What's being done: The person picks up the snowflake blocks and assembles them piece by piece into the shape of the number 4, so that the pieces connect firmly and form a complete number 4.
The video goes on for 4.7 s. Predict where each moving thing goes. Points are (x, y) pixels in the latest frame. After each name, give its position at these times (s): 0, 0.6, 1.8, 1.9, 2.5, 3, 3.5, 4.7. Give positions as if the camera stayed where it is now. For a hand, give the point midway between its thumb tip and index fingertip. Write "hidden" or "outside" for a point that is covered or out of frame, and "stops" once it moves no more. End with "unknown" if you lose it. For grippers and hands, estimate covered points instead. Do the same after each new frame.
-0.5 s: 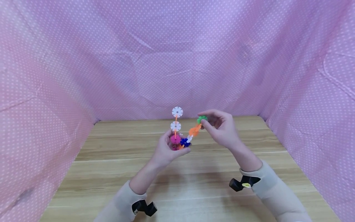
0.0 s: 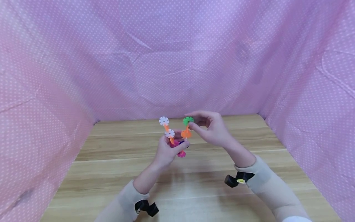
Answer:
multicolored snowflake block assembly: (180, 141) (168, 137) (168, 137) (168, 137) (169, 137) (168, 138) (170, 139) (171, 141)
white snowflake block: (177, 140) (177, 140) hidden hidden (181, 146) (183, 146) (185, 140) (181, 129)
left hand: (185, 138) (168, 133) (168, 132) (168, 132) (169, 132) (168, 132) (166, 129) (169, 129)
right hand: (187, 122) (181, 134) (178, 147) (178, 147) (181, 148) (182, 148) (182, 141) (181, 131)

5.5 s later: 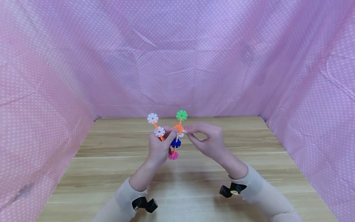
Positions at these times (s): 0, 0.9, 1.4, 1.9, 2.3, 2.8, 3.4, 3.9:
left hand: (175, 132) (177, 132) (176, 133) (176, 131) (168, 129) (168, 129) (169, 129) (172, 130)
right hand: (185, 133) (186, 135) (185, 136) (183, 132) (185, 125) (175, 135) (171, 144) (176, 148)

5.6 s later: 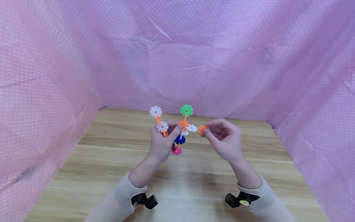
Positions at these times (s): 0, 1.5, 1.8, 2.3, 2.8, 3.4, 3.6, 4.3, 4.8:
multicolored snowflake block assembly: (179, 139) (186, 140) (187, 141) (189, 141) (186, 142) (188, 129) (187, 126) (183, 122) (177, 120)
white snowflake block: (192, 128) (198, 130) (198, 131) (201, 131) (201, 139) (205, 131) (204, 130) (199, 128) (195, 126)
orange snowflake block: (203, 130) (207, 132) (208, 132) (209, 133) (205, 141) (204, 137) (201, 135) (201, 133) (196, 130)
left hand: (181, 126) (187, 130) (188, 130) (190, 131) (192, 133) (190, 130) (195, 134) (196, 129) (190, 126)
right hand: (204, 130) (209, 133) (209, 134) (210, 134) (202, 141) (205, 136) (204, 135) (202, 132) (194, 124)

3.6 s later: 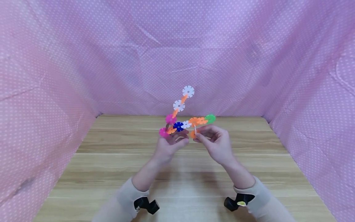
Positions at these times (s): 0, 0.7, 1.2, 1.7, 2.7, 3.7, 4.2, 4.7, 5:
multicolored snowflake block assembly: (179, 126) (174, 123) (168, 121) (171, 123) (170, 124) (176, 119) stops
white snowflake block: (195, 129) (190, 128) (186, 126) (189, 128) (188, 129) (190, 129) stops
white snowflake block: (181, 133) (181, 133) (181, 133) hidden hidden (198, 112) (196, 115) stops
left hand: (186, 133) (187, 129) (181, 127) (184, 130) (183, 129) (187, 131) stops
right hand: (195, 135) (194, 132) (189, 124) (178, 133) (197, 120) (199, 111) (197, 115) stops

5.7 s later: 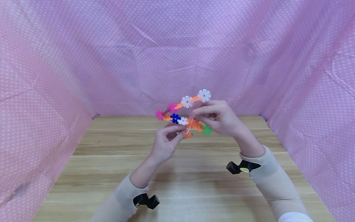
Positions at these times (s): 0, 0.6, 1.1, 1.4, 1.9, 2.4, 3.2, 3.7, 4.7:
multicolored snowflake block assembly: (175, 118) (173, 123) (166, 126) (164, 126) (164, 127) (164, 127) (166, 128) stops
white snowflake block: (187, 130) (187, 133) (182, 131) (180, 132) (181, 133) (181, 133) (182, 135) stops
white snowflake block: (194, 117) (190, 120) (182, 119) (181, 119) (182, 120) (182, 120) (184, 123) stops
orange snowflake block: (188, 135) (185, 140) (183, 135) (181, 136) (181, 136) (181, 136) (181, 140) stops
brown snowflake block: hidden hidden hidden hidden hidden hidden (181, 143) (188, 132) (194, 115)
left hand: (185, 131) (185, 129) (176, 124) (174, 125) (174, 126) stops
right hand: (193, 118) (189, 119) (192, 115) (190, 116) (182, 127) (173, 138) (176, 140) (186, 131) (194, 113)

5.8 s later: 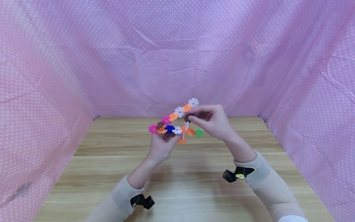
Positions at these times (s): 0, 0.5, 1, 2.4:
multicolored snowflake block assembly: (170, 129) (169, 129) (163, 126) hidden
white snowflake block: (186, 125) (186, 124) (180, 118) hidden
brown snowflake block: (188, 117) (187, 118) (180, 111) hidden

